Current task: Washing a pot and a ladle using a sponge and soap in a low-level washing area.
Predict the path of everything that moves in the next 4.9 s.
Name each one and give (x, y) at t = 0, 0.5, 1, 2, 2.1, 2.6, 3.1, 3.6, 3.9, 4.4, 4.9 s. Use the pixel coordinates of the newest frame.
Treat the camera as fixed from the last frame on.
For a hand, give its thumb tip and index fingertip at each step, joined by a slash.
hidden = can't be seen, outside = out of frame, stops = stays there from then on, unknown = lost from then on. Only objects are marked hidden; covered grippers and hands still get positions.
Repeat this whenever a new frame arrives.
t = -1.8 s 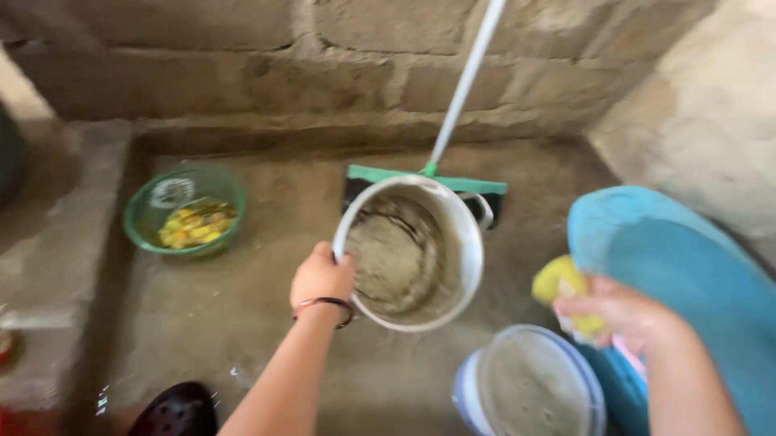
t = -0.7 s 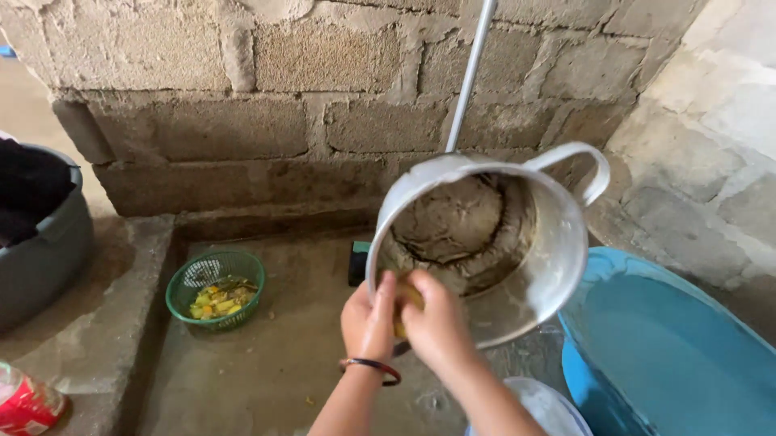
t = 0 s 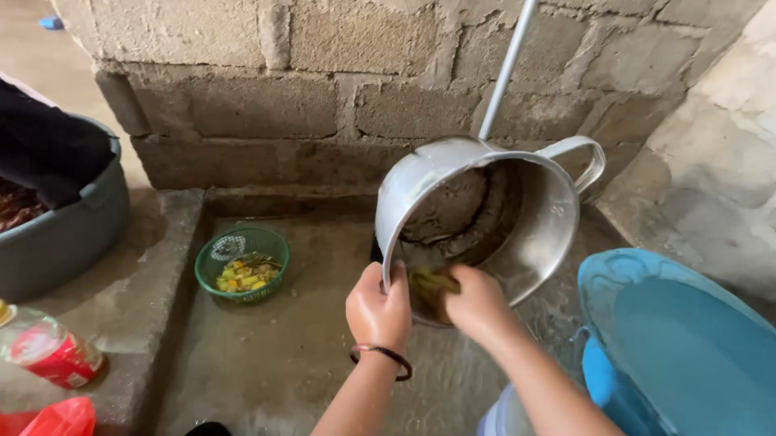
two-handled aluminium pot: (475, 228) (425, 286) (423, 330) (419, 319) (417, 318) (421, 318) (430, 327) (436, 327) (438, 328) (434, 332) (425, 301)
yellow sponge with pink clip: (433, 286) (426, 335) (387, 384) (379, 364) (377, 358) (391, 379) (401, 374) (412, 372) (418, 371) (427, 373) (403, 329)
left hand: (400, 263)/(392, 292) (370, 327)/(362, 304) (359, 355)/(358, 347) (355, 335)/(352, 346) (355, 336)/(352, 348) (359, 330)/(357, 343) (365, 330)/(360, 342) (372, 326)/(366, 339) (378, 322)/(370, 333) (381, 305)/(367, 307) (392, 305)/(379, 321)
right hand: (452, 292)/(449, 277) (439, 338)/(447, 327) (403, 396)/(400, 392) (391, 377)/(382, 376) (390, 379)/(382, 378) (405, 394)/(404, 387) (417, 392)/(407, 383) (384, 372)/(386, 373) (435, 394)/(431, 388) (438, 403)/(428, 377) (385, 336)/(383, 313)

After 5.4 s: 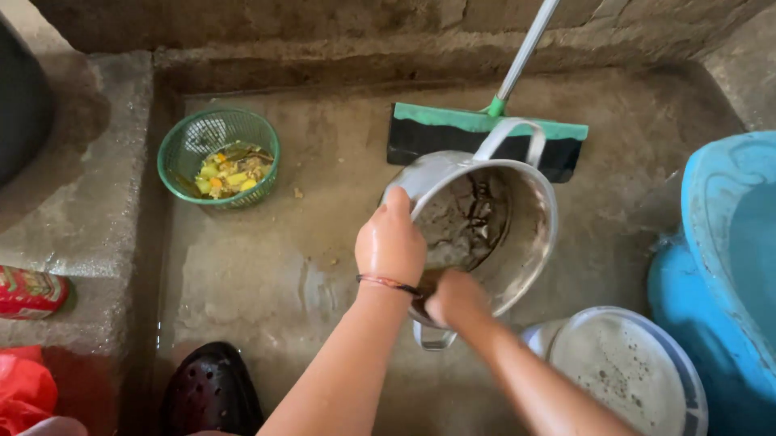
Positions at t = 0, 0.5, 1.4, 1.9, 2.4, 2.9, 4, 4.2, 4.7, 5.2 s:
two-handled aluminium pot: (470, 236) (486, 235) (493, 220) (474, 211) (555, 184) (602, 175) (550, 140) (568, 167) (461, 224) (479, 256)
yellow sponge with pink clip: (429, 283) (478, 263) (481, 289) (568, 366) (523, 231) (487, 230) (477, 230) (516, 234) (428, 275) (623, 395)
left hand: (407, 223)/(404, 209) (421, 213)/(417, 203) (434, 265)/(415, 272) (438, 254)/(424, 258) (472, 255)/(473, 249) (473, 253)/(468, 220) (449, 211)/(432, 186) (460, 198)/(447, 169) (404, 246)/(385, 207) (432, 226)/(439, 190)
right hand: (441, 296)/(434, 282) (475, 283)/(476, 281) (483, 305)/(492, 293) (580, 400)/(565, 349) (546, 223)/(533, 231) (509, 250)/(497, 229) (492, 275)/(480, 234) (543, 269)/(528, 238) (413, 304)/(415, 276) (596, 383)/(582, 368)

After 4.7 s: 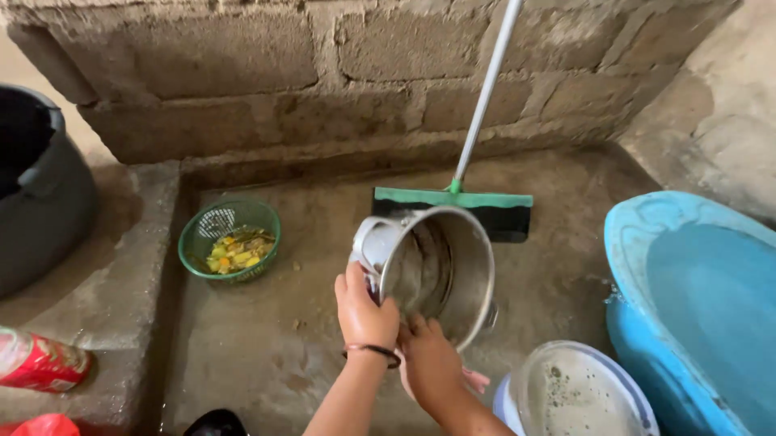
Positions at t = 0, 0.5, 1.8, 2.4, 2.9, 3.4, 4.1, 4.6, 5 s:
two-handled aluminium pot: (427, 274) (447, 300) (443, 305) (443, 275) (443, 275) (444, 284) (442, 271) (463, 274) (462, 276)
yellow sponge with pink clip: (409, 322) (590, 416) (478, 331) (422, 332) (414, 330) (413, 347) (442, 317) (409, 335) (423, 328)
left hand: (382, 297)/(364, 265) (406, 278)/(408, 248) (404, 273)/(402, 253) (384, 268)/(384, 256) (382, 262)/(380, 258) (385, 270)/(386, 259) (387, 268)/(384, 239) (402, 301)/(390, 296) (401, 308)/(390, 307)
right hand: (397, 350)/(398, 325) (564, 407)/(555, 397) (489, 329)/(472, 309) (427, 343)/(423, 332) (421, 341)/(414, 331) (410, 356)/(403, 347) (441, 350)/(437, 338) (411, 324)/(405, 314) (419, 344)/(417, 336)

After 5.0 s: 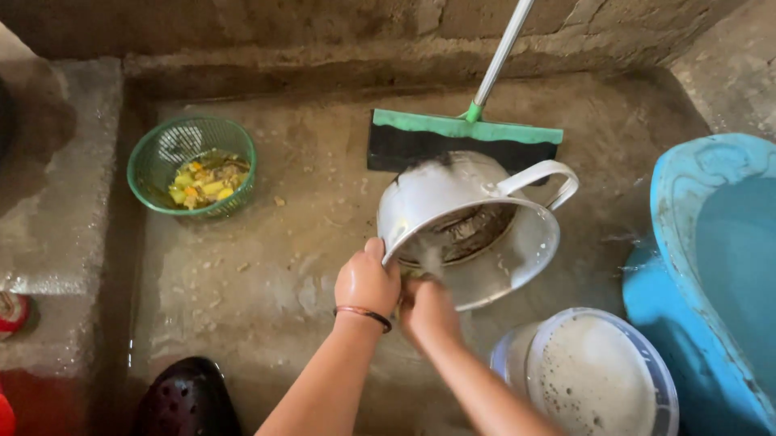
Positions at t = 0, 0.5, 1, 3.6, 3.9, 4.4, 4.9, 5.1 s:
two-handled aluminium pot: (466, 229) (465, 233) (467, 233) (434, 178) (402, 238) (403, 231) (401, 215) (404, 204)
yellow sponge with pink clip: (413, 282) (419, 289) (404, 322) (596, 353) (455, 252) (428, 232) (366, 182) (375, 186)
left hand: (391, 261)/(378, 259) (392, 264)/(379, 260) (391, 268)/(379, 262) (331, 173)/(309, 156) (334, 230)/(318, 220) (317, 212)/(326, 184) (317, 189)/(325, 179) (317, 181)/(325, 179)
right hand: (408, 300)/(407, 290) (420, 309)/(413, 300) (406, 307)/(405, 301) (651, 333)/(623, 352) (477, 251)/(458, 238) (419, 258)/(417, 253) (373, 184)/(366, 171) (415, 190)/(418, 160)

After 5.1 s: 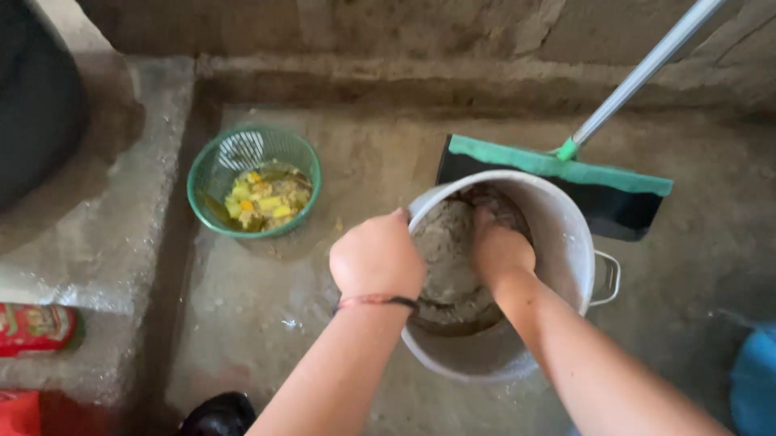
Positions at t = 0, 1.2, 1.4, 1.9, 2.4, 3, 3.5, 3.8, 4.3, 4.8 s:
two-handled aluminium pot: (491, 274) (515, 289) (527, 307) (539, 295) (539, 311) (522, 311) (517, 284) (516, 280) (513, 285) (517, 288)
yellow sponge with pink clip: (443, 233) (541, 296) (474, 352) (484, 352) outside (467, 357) (475, 340) (479, 330) (490, 328) (495, 314)
left hand: (394, 235)/(400, 230) (444, 234)/(448, 241) (464, 233)/(467, 242) (453, 310)/(432, 292) (453, 299)/(438, 292) (449, 291)/(444, 283) (466, 241)/(468, 235) (463, 238)/(468, 231) (473, 243)/(479, 238) (464, 252)/(468, 244)
right hand: (484, 241)/(491, 208) (550, 357)/(551, 341) (460, 410)/(456, 369) (470, 380)/(488, 328) outside (481, 339)/(470, 338) (459, 324)/(461, 319) (461, 339)/(452, 331) (476, 343)/(464, 330) (455, 329)/(456, 316)

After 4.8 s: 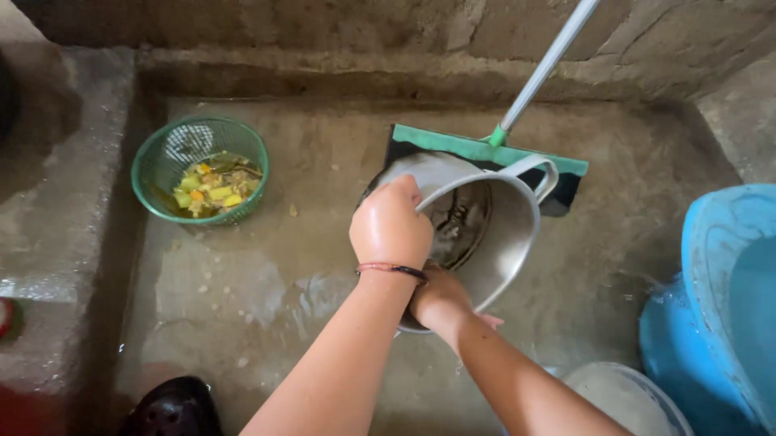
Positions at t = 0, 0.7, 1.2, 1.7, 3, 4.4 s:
two-handled aluminium pot: (453, 237) (456, 235) (449, 232) (465, 232) (440, 226) (446, 211)
yellow sponge with pink clip: (443, 270) (449, 253) (434, 273) (407, 285) (397, 266) (389, 252)
left hand: (407, 209)/(411, 201) (397, 203)/(399, 196) (368, 273)/(342, 272) (391, 268)/(366, 270) (364, 266)/(352, 275) (375, 228)/(356, 219)
right hand: (407, 287)/(409, 277) (451, 263)/(441, 249) (437, 325)/(426, 276) (415, 292)/(418, 273) (407, 275)/(407, 259) (397, 247)/(390, 245)

